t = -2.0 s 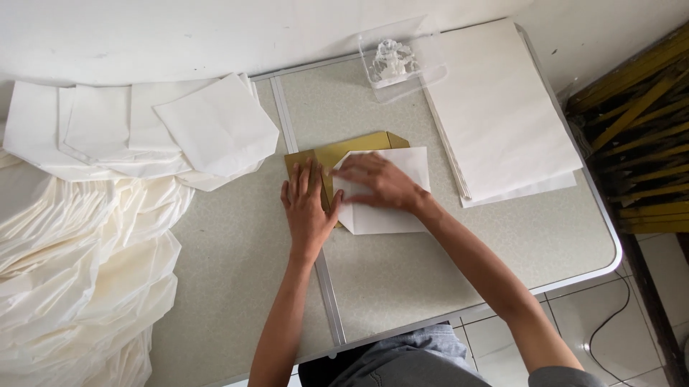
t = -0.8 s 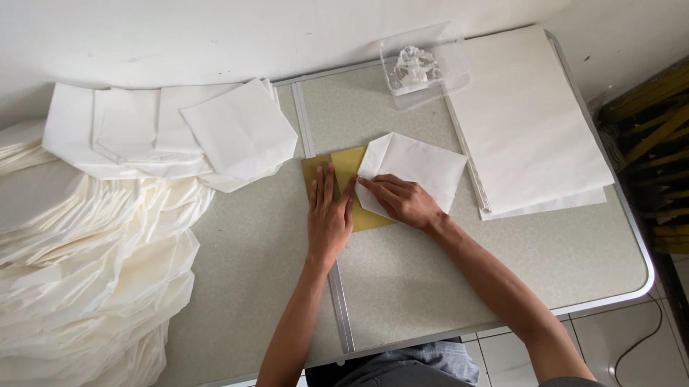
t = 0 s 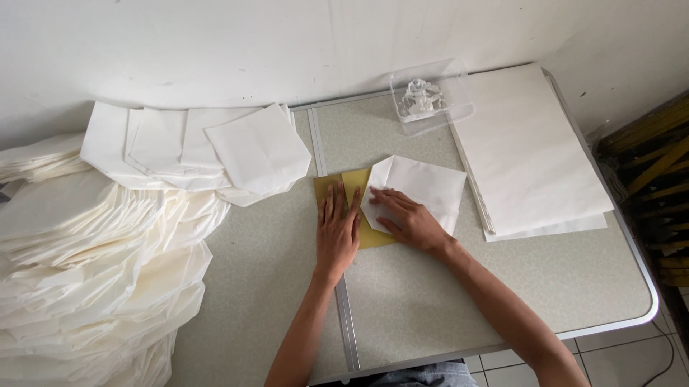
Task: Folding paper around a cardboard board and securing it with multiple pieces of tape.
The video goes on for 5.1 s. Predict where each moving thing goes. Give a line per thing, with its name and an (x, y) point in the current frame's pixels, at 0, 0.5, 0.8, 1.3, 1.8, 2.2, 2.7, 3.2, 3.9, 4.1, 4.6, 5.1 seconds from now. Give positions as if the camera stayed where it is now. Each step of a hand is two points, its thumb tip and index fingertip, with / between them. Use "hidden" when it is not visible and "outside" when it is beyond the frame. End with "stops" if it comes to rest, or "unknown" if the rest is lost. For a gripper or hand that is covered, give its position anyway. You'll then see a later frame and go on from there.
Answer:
folded white paper bag: (416, 196) (417, 196) (415, 195) (415, 196) (413, 195) (415, 195) (402, 225) (390, 237) (390, 242) (390, 243) (389, 245) (393, 255)
left hand: (357, 215)/(362, 190) (358, 219)/(365, 197) (359, 217)/(365, 197) (359, 216)/(366, 196) (360, 216)/(366, 196) (359, 218)/(366, 196) (360, 212)/(354, 194) (385, 227)/(377, 201) (382, 224)/(375, 199) (380, 224)/(376, 200) (372, 220)/(376, 202) (373, 220)/(360, 197)
right hand: (376, 218)/(371, 192) (371, 234)/(359, 203) (376, 217)/(367, 191) (374, 227)/(363, 201) (378, 227)/(364, 205) (377, 215)/(373, 184) (390, 202)/(380, 178) (385, 209)/(387, 180) (386, 211)/(378, 189) (385, 212)/(381, 190) (385, 212)/(380, 187) (384, 221)/(382, 186)

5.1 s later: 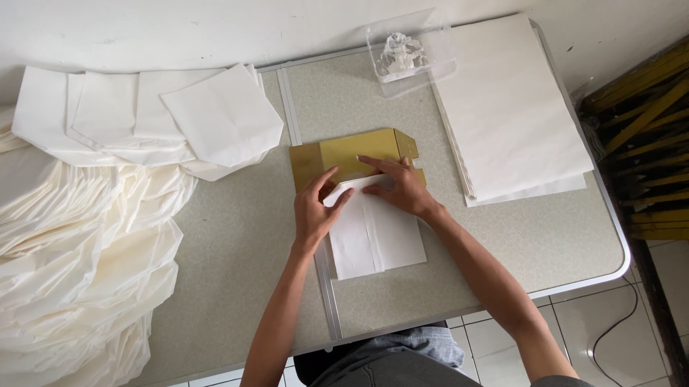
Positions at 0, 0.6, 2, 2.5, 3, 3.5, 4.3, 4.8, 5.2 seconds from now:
folded white paper bag: (372, 226) (370, 233) (362, 221) (360, 217) (361, 220) (354, 221) (367, 207) (359, 189) (360, 189)
left hand: (352, 191)/(337, 167) (351, 188)/(350, 188) (331, 181)/(330, 179) (359, 196)/(342, 169) (343, 189)/(326, 168) (326, 185)/(320, 171) (325, 187)/(323, 195) (309, 183)/(316, 194) (314, 183)/(318, 188)
right hand: (363, 191)/(360, 154) (366, 188)/(360, 152) (369, 178)/(377, 134) (363, 193)/(355, 156) (367, 181)/(368, 148) (361, 185)/(361, 148) (387, 164)/(387, 141) (393, 155)/(401, 132) (394, 153)/(404, 131)

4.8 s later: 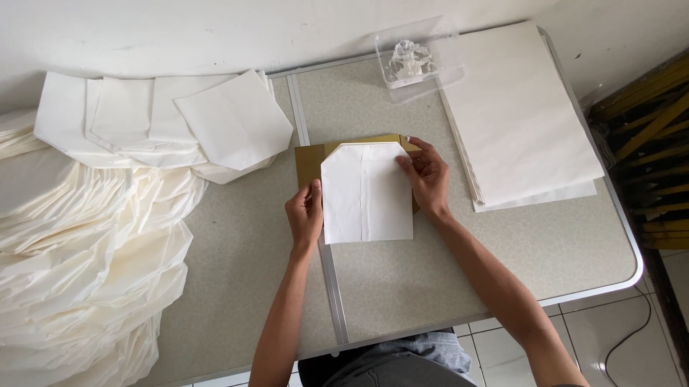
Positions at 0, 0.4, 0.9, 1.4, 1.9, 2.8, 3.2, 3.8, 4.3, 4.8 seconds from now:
folded white paper bag: (367, 193) (367, 193) (368, 209) (368, 209) (363, 218) (369, 224) (369, 232) (373, 235) (371, 238) (374, 241)
left hand: (317, 187)/(323, 198) (322, 186)/(326, 192) (319, 183)/(325, 184) (316, 185)/(322, 185) (317, 187)/(319, 183) (334, 186)/(333, 182) (339, 188)/(336, 188) (343, 190)/(341, 192) (357, 199)/(348, 193) (351, 193)/(352, 195)
right hand: (401, 160)/(409, 137) (402, 157)/(412, 136) (392, 167)/(399, 145) (391, 168)/(395, 146) (384, 176)/(386, 153) (386, 176)/(388, 149) (384, 181)/(385, 151) (382, 179)/(375, 158) (372, 186)/(366, 170) (369, 193)/(367, 173)

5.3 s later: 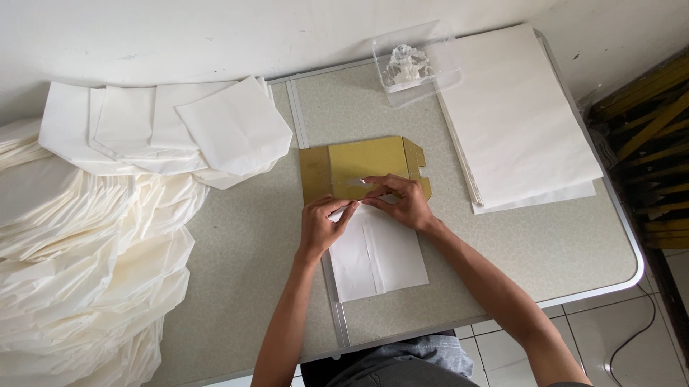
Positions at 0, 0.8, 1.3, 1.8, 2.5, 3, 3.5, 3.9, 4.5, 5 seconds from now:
folded white paper bag: (377, 249) (372, 247) (371, 246) (366, 228) (368, 225) (372, 232) (371, 169) (207, 82) (176, 130) (204, 122)
left hand: (356, 202)/(358, 205) (357, 201)/(358, 200) (356, 198)/(357, 201) (337, 191)/(330, 212) (339, 196)/(334, 211) (350, 199)/(345, 214) (312, 187)/(321, 186) (349, 199)/(340, 226) (338, 199)/(331, 220) (337, 192)/(332, 216)
right hand: (367, 201)/(362, 180) (364, 199)/(359, 174) (366, 198)/(359, 173) (377, 184)/(382, 161) (374, 192)/(386, 156) (371, 195)/(374, 158) (409, 132)/(417, 115) (285, 118)/(266, 110) (210, 160)/(177, 150) (296, 150)/(275, 131)

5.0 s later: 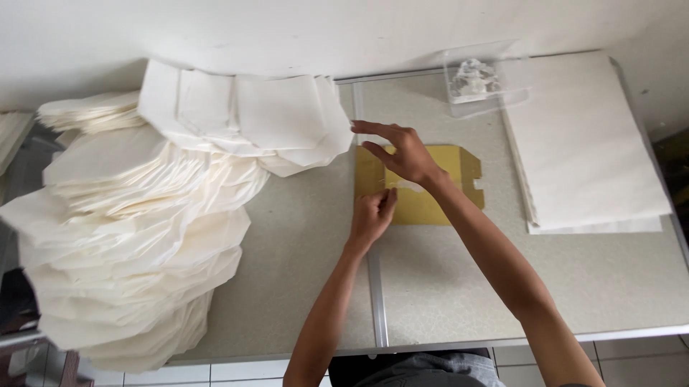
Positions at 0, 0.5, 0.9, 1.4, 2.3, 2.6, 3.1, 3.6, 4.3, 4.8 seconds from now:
gold cardboard template: (418, 185) (418, 185) (418, 185) (418, 185) (435, 175) (437, 181) (444, 183) (395, 149) (418, 177) (425, 172)
white paper sheet: (581, 140) (557, 120) (563, 123) (584, 135) (579, 136) (588, 138) (586, 140) (480, 208) (431, 215) (431, 212)
clear plastic container: (484, 80) (484, 80) (484, 80) (479, 74) (459, 77) stops
left hand: (396, 192)/(387, 215) (387, 197)/(379, 214) (392, 193)/(387, 209) (412, 195)/(405, 209) (435, 223)/(422, 180) (434, 224)/(423, 190) (406, 212)/(410, 194) (331, 184)/(345, 182) (387, 192)/(393, 176) (371, 190)/(366, 165)
right hand: (366, 146)/(351, 126) (489, 148)/(511, 112) (497, 140)/(531, 107) (493, 110)/(536, 73) (499, 111)/(536, 82) (513, 121)/(538, 90) (558, 120)/(582, 92) (427, 229)/(419, 197) (480, 175)/(484, 143) (472, 195)/(509, 141)

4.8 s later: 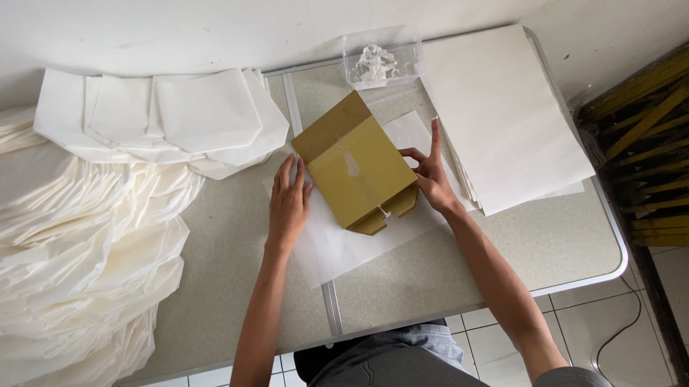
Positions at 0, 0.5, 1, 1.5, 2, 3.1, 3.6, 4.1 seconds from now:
gold cardboard template: (356, 163) (360, 181) (359, 186) (361, 174) (360, 173) (358, 177) stops
left hand: (310, 185)/(301, 160) (315, 186)/(310, 172) (318, 189)/(317, 178) (318, 190)/(317, 170) stops
right hand: (410, 180)/(438, 123) (448, 151)/(426, 123) (404, 159)/(397, 145) (404, 162)/(407, 139) (404, 165)/(416, 132) (403, 163)/(403, 140) (401, 164)/(403, 138) (396, 167)/(401, 137)

